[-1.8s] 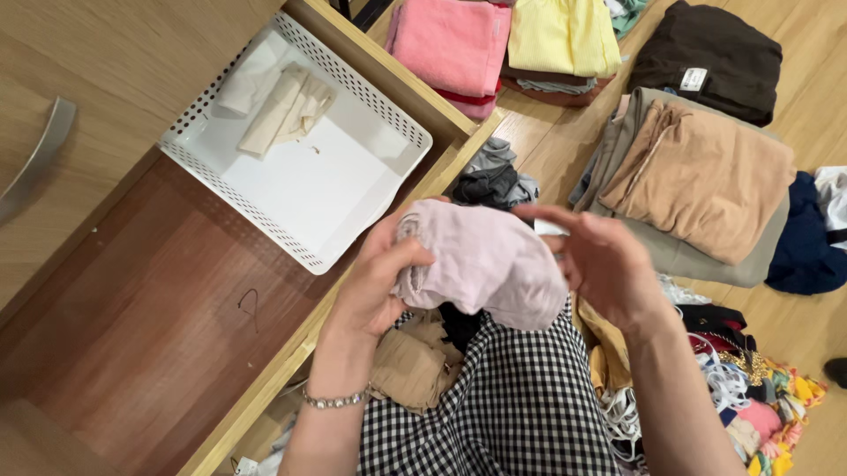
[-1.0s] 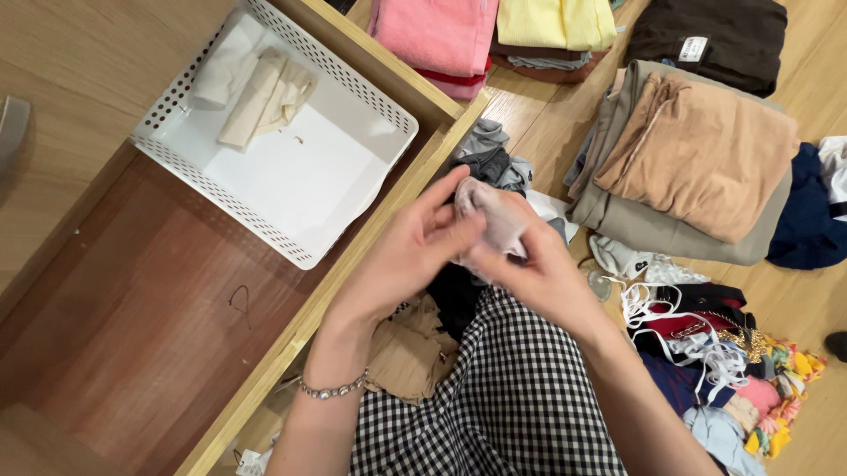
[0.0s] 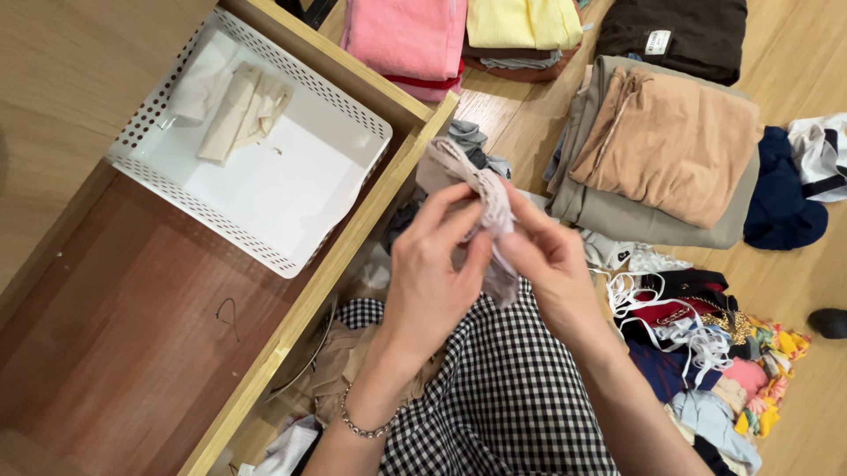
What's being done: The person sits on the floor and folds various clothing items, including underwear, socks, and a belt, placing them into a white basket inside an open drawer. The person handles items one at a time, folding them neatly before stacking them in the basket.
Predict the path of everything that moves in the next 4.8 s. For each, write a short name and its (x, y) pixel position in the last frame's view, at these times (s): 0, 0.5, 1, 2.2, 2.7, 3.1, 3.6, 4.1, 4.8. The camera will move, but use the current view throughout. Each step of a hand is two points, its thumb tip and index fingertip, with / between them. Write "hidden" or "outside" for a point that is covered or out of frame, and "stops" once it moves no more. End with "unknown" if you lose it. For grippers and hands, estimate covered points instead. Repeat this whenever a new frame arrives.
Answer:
pale lilac underwear: (474, 205) (490, 232) (477, 195) (544, 209) (571, 224) (534, 235) (510, 302) (506, 283) (498, 271)
left hand: (491, 229)/(489, 192) (469, 223)/(469, 221) (324, 157)/(348, 160) (518, 213)/(510, 215) (545, 248)/(573, 188) (522, 294)/(527, 279) (506, 328)/(503, 322) (504, 314)/(500, 313) (498, 297)/(513, 285)
right hand: (504, 234)/(499, 181) (518, 210)/(497, 222) (631, 148)/(602, 155) (599, 167)/(559, 178) (578, 214)/(567, 190) (615, 291)/(598, 265) (551, 340)/(552, 331) (534, 328)/(540, 317) (519, 291)/(531, 308)

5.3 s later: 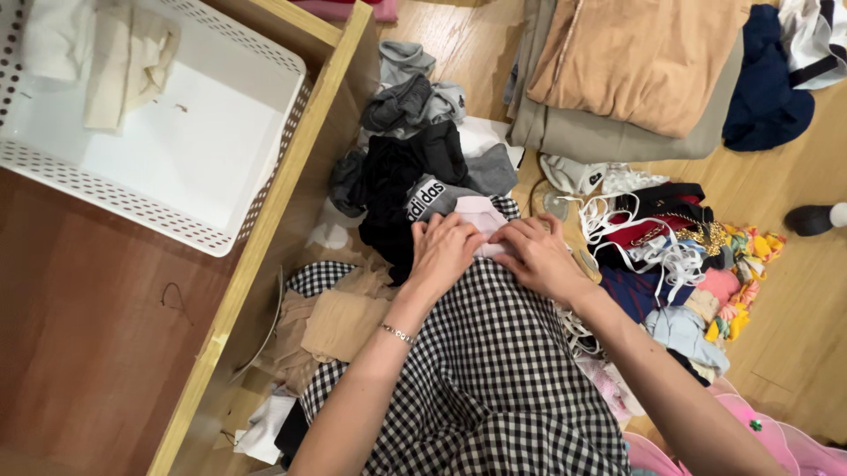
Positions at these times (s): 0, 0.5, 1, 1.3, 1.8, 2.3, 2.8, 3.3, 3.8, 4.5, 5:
pale lilac underwear: (480, 222) (492, 223) (499, 233) (389, 149) (186, 57) hidden hidden hidden (127, 72) stops
light blue underwear: (684, 336) (684, 336) (684, 336) (684, 336) (684, 336) (684, 336) (824, 390) outside (605, 297) (458, 231) (486, 217)
left hand: (483, 238)/(476, 239) (490, 230)/(484, 222) (485, 242)/(485, 222) (325, 199)/(328, 161) (148, 91)/(113, 77) (422, 154)/(420, 128) (713, 391)/(726, 379) (758, 386)/(741, 325) (574, 306)/(525, 228) (352, 217)/(388, 193) (359, 235)/(367, 171)
right hand: (497, 260)/(498, 242) (496, 219)/(501, 207) (510, 242)/(503, 219) (428, 181)/(420, 131) (311, 204)/(283, 171) (710, 314)/(716, 305) (670, 357)/(692, 336) (775, 358)/(744, 342) (587, 257)/(569, 226) (512, 211)/(467, 213) (487, 260)/(491, 183)

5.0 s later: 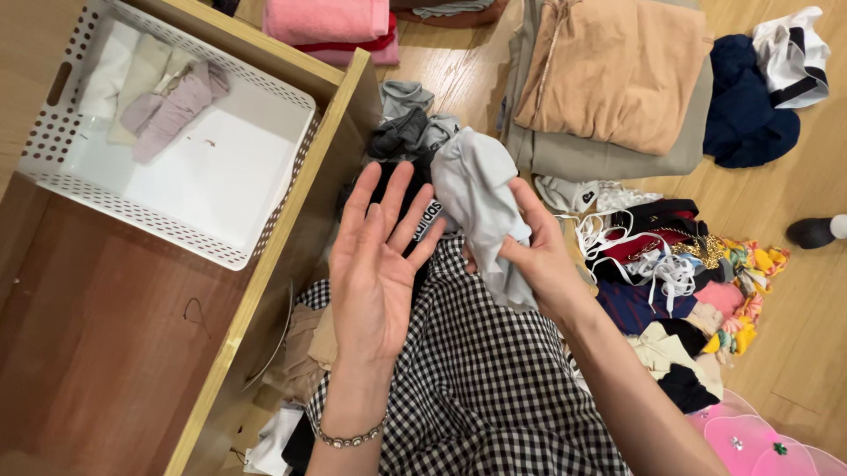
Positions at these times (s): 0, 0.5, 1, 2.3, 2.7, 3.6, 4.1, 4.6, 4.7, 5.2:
light blue underwear: (479, 205) (475, 215) (551, 279) (764, 108) stops
peach lace-trimmed underwear: (705, 319) (705, 319) (705, 319) (725, 341) (833, 384) (374, 278) (263, 116) (232, 93) (217, 86) (412, 179)
left hand: (374, 213)/(379, 168) (422, 215)/(432, 195) (635, 349)/(630, 287) (711, 405)/(708, 391) (746, 398)/(743, 367) (383, 280)/(374, 250) (257, 152)/(256, 109) (224, 129)/(224, 88) (217, 120)/(202, 80) (413, 207)/(402, 161)
right hand: (481, 238)/(481, 178) (528, 212)/(509, 189) (586, 322)/(562, 295) (711, 342)/(719, 335) outside/(816, 367) (541, 331)/(558, 258) (344, 232)/(343, 163) (353, 227)/(350, 168) (366, 220)/(361, 167) (436, 223)/(437, 152)

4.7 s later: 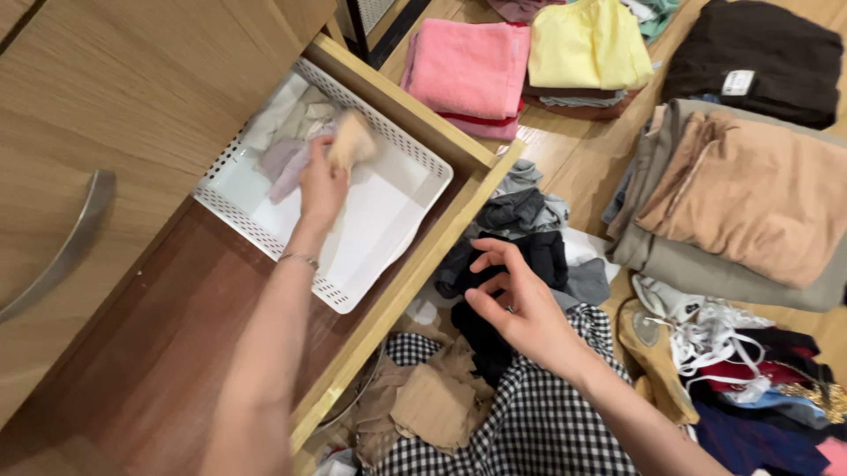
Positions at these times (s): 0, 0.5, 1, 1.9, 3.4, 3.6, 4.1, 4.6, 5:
peach lace-trimmed underwear: (348, 145) (581, 310) (556, 317) (515, 318) (619, 308) (575, 341) (534, 362) (548, 360) outside
left hand: (340, 172)/(339, 139) (540, 307)/(533, 261) (513, 304)/(526, 275) (474, 266)/(496, 242) (462, 328)/(449, 305) (450, 379)/(442, 360) (416, 408)/(412, 403) (451, 401)/(449, 398) outside
right hand: (472, 299)/(477, 249) (559, 326)/(573, 263) (612, 311)/(588, 271) (555, 336)/(566, 274) (786, 316)/(808, 303) (713, 390)/(701, 376) (689, 427)/(681, 416) (710, 423)/(695, 412) outside

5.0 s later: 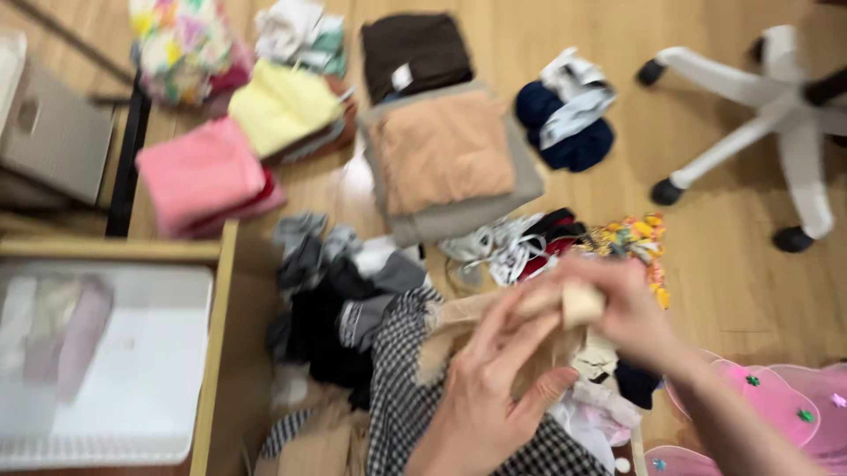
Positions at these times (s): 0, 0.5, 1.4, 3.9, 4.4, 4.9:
peach lace-trimmed underwear: (529, 324) (610, 135) stops
coral pink underwear: (633, 263) (633, 263) (632, 292) hidden (112, 308) (112, 308)
navy red-striped underwear: (567, 291) (567, 291) (567, 291) (567, 291) (566, 278) (350, 341)
left hand: (562, 370)/(544, 329) (608, 348)/(609, 318) (516, 375)/(518, 364) (292, 270)/(273, 252) (526, 298)/(498, 258) (337, 363)/(306, 314)
right hand: (551, 305)/(541, 288) (752, 61)/(772, 56) (643, 300)/(665, 301) (555, 331)/(560, 289) (564, 275)/(551, 273) (369, 347)/(337, 291)

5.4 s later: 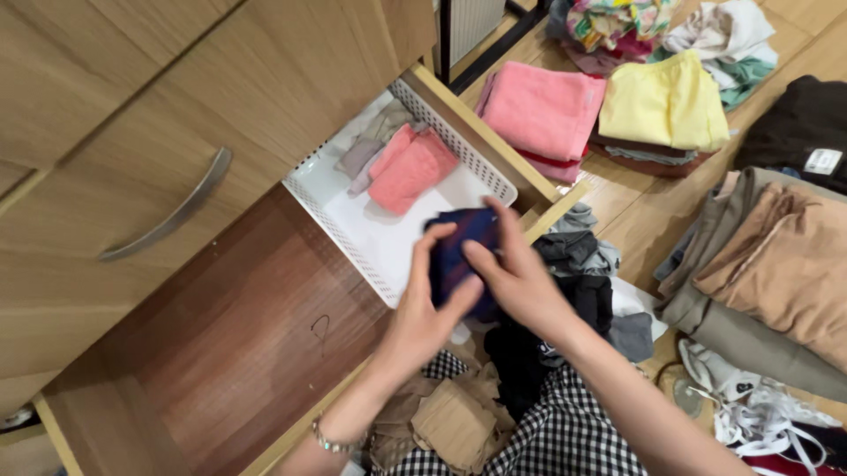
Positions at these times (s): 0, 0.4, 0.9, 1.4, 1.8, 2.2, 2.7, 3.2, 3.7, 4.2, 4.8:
navy red-striped underwear: (463, 258) (309, 152) (300, 145) hidden hidden hidden hidden hidden hidden hidden hidden
black belt with gold buckle: (793, 419) (793, 419) (793, 419) (793, 419) (793, 419) (779, 409) outside hidden hidden hidden hidden
red leather belt: (758, 441) (758, 441) (758, 441) (758, 441) (758, 441) (758, 441) (758, 441) (758, 441) (757, 409) (806, 437) outside
left hand: (471, 284)/(447, 228) (307, 177)/(286, 135) (329, 165)/(323, 140) (464, 253)/(471, 227) (564, 405)/(569, 393) (545, 403)/(551, 394) outside outside (672, 461)/(682, 447) outside/(743, 445) (810, 401)/(809, 398)
right hand: (468, 247)/(482, 198) (418, 259)/(422, 230) (443, 279)/(448, 233) outside (760, 429)/(790, 452) (794, 429)/(803, 437) outside unknown

